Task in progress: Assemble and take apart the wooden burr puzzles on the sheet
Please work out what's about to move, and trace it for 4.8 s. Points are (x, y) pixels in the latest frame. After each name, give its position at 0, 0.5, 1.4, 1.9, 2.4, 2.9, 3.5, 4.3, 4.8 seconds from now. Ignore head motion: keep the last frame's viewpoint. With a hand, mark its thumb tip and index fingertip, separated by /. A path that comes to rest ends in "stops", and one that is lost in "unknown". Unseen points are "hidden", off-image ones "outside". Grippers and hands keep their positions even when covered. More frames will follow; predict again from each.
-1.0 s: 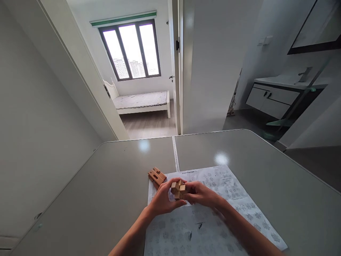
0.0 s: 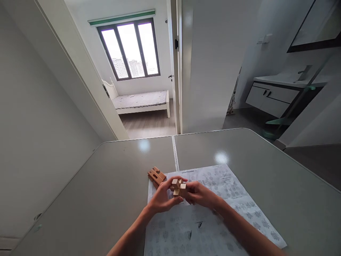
left hand: (185, 200)/(185, 180) (186, 199)/(182, 179) (187, 193)/(181, 178) (186, 197)/(182, 177) (188, 199)/(184, 177) (190, 203)/(185, 180) stops
right hand: (180, 192)/(183, 201) (178, 190)/(187, 198) (179, 187)/(183, 188) (186, 182)/(174, 185) (187, 184)/(176, 186) (187, 190)/(175, 190) (187, 191)/(177, 190) (184, 187)/(181, 190) (183, 189)/(182, 192)

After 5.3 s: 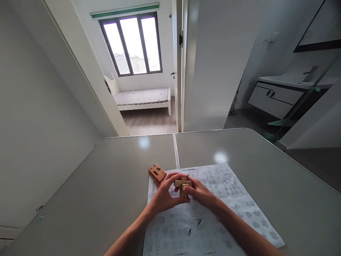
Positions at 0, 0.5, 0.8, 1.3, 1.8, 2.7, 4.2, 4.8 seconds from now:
light wooden burr puzzle: (183, 186) (182, 183) (180, 182) (182, 182) (181, 178) (181, 177) (180, 178) (181, 181)
left hand: (191, 202)/(187, 176) (182, 187)/(184, 176) (182, 188)/(182, 175) (185, 192)/(182, 178) (181, 184)/(179, 174) (177, 176)/(179, 172) (175, 173)/(177, 171) (178, 176)/(179, 177)
right hand: (183, 187)/(177, 185) (181, 183)/(180, 181) (184, 178)/(180, 175) (187, 176)/(183, 174) (181, 187)/(179, 170) (181, 186)/(180, 170) (185, 181)/(185, 170) (186, 175)/(185, 181)

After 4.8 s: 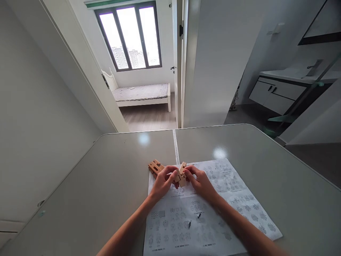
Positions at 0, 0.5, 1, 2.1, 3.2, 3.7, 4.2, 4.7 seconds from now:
left hand: (178, 171)/(178, 172) (181, 177)/(175, 188) (179, 177)/(176, 187) (183, 178)/(179, 186) (181, 178)/(181, 169) (181, 177)/(181, 170) (178, 175)/(179, 167) (177, 176)/(179, 171)
right hand: (185, 170)/(184, 176) (187, 170)/(187, 179) (185, 171)/(187, 180) (182, 173)/(187, 180) (186, 171)/(184, 166) (184, 175)/(179, 170) (189, 171)/(184, 171) (185, 174)/(180, 173)

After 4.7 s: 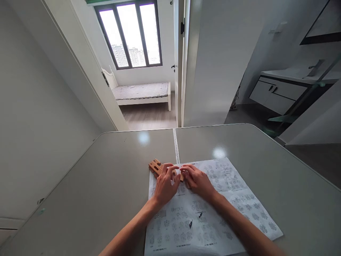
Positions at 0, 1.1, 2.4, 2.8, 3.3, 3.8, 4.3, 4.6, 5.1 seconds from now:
light wooden burr puzzle: (178, 176) hidden (167, 174) stops
left hand: (177, 175)/(179, 170) (173, 173)/(179, 171) (143, 156)/(144, 154) (146, 157)/(146, 156) stops
right hand: (185, 173)/(180, 172) (187, 171)/(184, 170) (185, 175)/(182, 177) (184, 178)/(181, 179) stops

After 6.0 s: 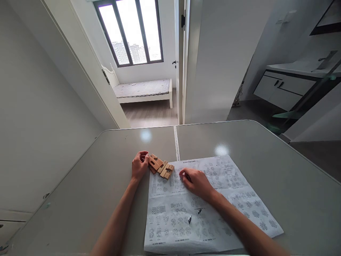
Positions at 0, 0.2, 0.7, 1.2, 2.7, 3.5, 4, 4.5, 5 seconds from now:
left hand: (149, 154)/(148, 154) (149, 155)/(148, 154) (149, 155)/(149, 154) (151, 156)/(150, 154) (156, 159)/(156, 157) (156, 158)/(156, 160) (156, 158)/(155, 165) (154, 157)/(152, 164) (152, 156)/(150, 166)

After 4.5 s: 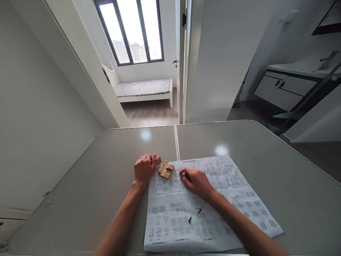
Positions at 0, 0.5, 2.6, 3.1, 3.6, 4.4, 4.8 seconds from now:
bunch of brown slotted wooden pieces: (157, 161) (155, 160) (181, 158) (173, 154) (176, 154) (184, 168) (177, 157)
brown notched wooden piece: hidden hidden hidden (178, 172) (188, 159) (189, 155) (203, 169)
left hand: (154, 156)/(152, 164) (152, 155)/(150, 165) (178, 154)/(178, 164) (172, 147)/(172, 158) (178, 153)/(178, 158) (184, 160)/(184, 164) (177, 154)/(178, 158)
right hand: (184, 176)/(180, 177) (184, 176)/(180, 177) (183, 170)/(185, 182) (187, 165)/(187, 176) (197, 156)/(193, 163) (199, 154)/(197, 160) (196, 157)/(200, 163)

